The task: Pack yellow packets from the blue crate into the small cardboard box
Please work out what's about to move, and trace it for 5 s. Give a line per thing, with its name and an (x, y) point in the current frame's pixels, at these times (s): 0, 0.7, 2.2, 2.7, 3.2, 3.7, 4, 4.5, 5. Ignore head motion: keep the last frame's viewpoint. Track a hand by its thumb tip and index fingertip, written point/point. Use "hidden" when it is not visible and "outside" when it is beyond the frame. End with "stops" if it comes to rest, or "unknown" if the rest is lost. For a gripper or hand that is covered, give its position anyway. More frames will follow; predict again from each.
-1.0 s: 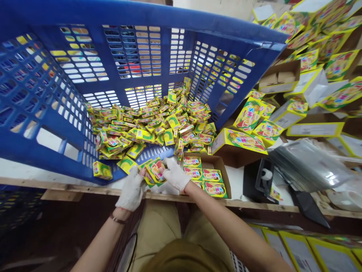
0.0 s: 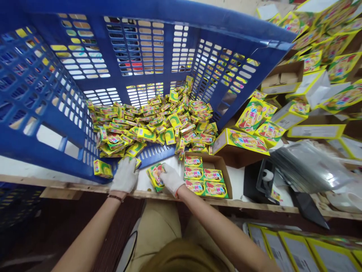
yellow packet: (173, 175) (199, 175) (208, 167) (209, 167) (210, 163) (212, 160) (212, 158) (227, 158) (224, 156)
yellow packet: (167, 180) (188, 180) (194, 160) stops
yellow packet: (133, 160) (188, 156) (195, 174) (193, 175) stops
left hand: (137, 168)/(137, 164) (175, 156)/(169, 154) (218, 188)/(213, 183) (218, 188)/(213, 182) (218, 187)/(213, 182) (220, 186)/(215, 176) (220, 187)/(216, 178) (229, 174)/(219, 173) (227, 171)/(218, 173)

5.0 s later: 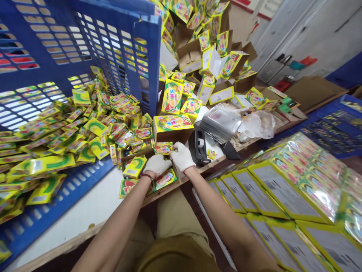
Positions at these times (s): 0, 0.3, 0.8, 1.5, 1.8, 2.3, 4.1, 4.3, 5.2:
yellow packet: (163, 148) (162, 148) (162, 149) (154, 159) hidden hidden hidden hidden hidden
yellow packet: (135, 167) (135, 167) (135, 167) (135, 167) (135, 167) (135, 167) (155, 163) (152, 146) (153, 159)
yellow packet: (130, 188) (130, 188) (130, 188) (130, 188) (130, 188) (130, 188) (130, 188) (130, 188) (138, 192)
left hand: (171, 160)/(166, 165) (170, 162)/(166, 160) (169, 167)/(165, 166) (160, 179)/(156, 177) (163, 168)/(162, 159) (169, 162)/(168, 159) (154, 156)/(152, 162) (151, 146)/(148, 151) (137, 196)/(139, 186)
right hand: (171, 153)/(172, 151) (169, 151)/(171, 149) (169, 150)/(170, 148) (158, 158)/(159, 156) (163, 156)/(160, 151) (163, 162)/(164, 157) (160, 155)/(156, 152) (158, 144)/(157, 141) (157, 157)/(157, 158)

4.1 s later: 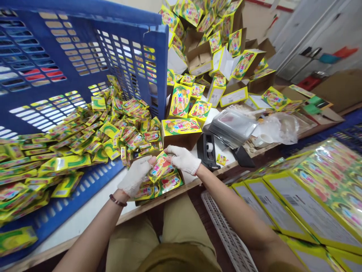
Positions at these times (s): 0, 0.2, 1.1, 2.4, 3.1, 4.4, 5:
yellow packet: (161, 165) (158, 148) (160, 161) (183, 156) (168, 157) hidden hidden
yellow packet: hidden hidden hidden hidden hidden (111, 168) (144, 173)
left hand: (159, 159)/(157, 165) (157, 149)/(154, 154) (143, 197)/(145, 188) (175, 168)/(172, 160) (168, 169)/(169, 163) (110, 165)/(105, 157) (120, 164)/(121, 160)
right hand: (165, 158)/(162, 155) (164, 147)/(164, 144) (163, 159)/(163, 160) (189, 153)/(188, 150) (172, 152)/(169, 146) (154, 169)/(152, 158) (155, 174)/(156, 172)

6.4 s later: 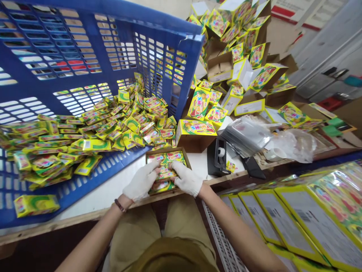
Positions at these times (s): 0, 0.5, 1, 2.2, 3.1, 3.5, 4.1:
yellow packet: (168, 172) (155, 182) stops
yellow packet: hidden hidden (129, 158) (155, 162) (153, 171) (152, 171) (155, 167)
yellow packet: hidden hidden hidden (102, 145) (148, 162) (150, 161) (155, 149)
left hand: (161, 170)/(164, 165) (106, 163)/(102, 159) (128, 162)/(134, 161) (107, 147)/(109, 149) (138, 165)/(141, 158) (100, 153)/(103, 151) (133, 136)/(130, 135)
right hand: (170, 178)/(165, 171) (160, 176)/(157, 178) (158, 161)/(155, 163) (157, 158)/(159, 158) (149, 165)/(152, 170) (149, 163)/(150, 167) (160, 148)/(164, 144)

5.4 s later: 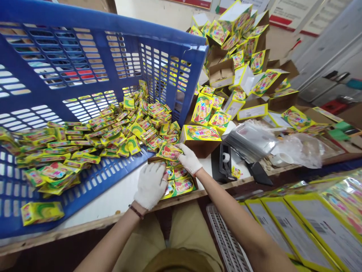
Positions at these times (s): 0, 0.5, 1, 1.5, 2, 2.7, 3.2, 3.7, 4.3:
yellow packet: (170, 152) (160, 162) (158, 163) (157, 162) (157, 164) hidden hidden hidden hidden
yellow packet: hidden hidden hidden hidden (163, 144) (175, 160) (183, 160) (156, 178) (181, 173)
yellow packet: hidden hidden hidden hidden hidden hidden (167, 144) (164, 151) (160, 162)
left hand: (164, 174)/(164, 171) (165, 186)/(168, 183) (152, 179)/(150, 168) (148, 170)/(148, 161) (162, 143)/(160, 142) (166, 162)/(165, 155) (162, 145)/(164, 143) unknown
right hand: (174, 154)/(171, 148) (165, 158)/(162, 156) (169, 157)/(168, 153) (159, 169)/(163, 156) (159, 172)/(163, 157) (174, 155)/(178, 152) (183, 159)/(183, 157) (158, 174)/(154, 171) (179, 173)/(177, 172)

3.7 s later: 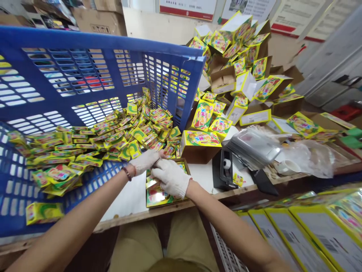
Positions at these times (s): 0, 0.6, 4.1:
yellow packet: (154, 182) (179, 178) (180, 175)
yellow packet: (163, 155) (158, 166) (156, 164)
right hand: (157, 178)/(153, 175) (178, 178)/(176, 176) (188, 163)/(185, 165)

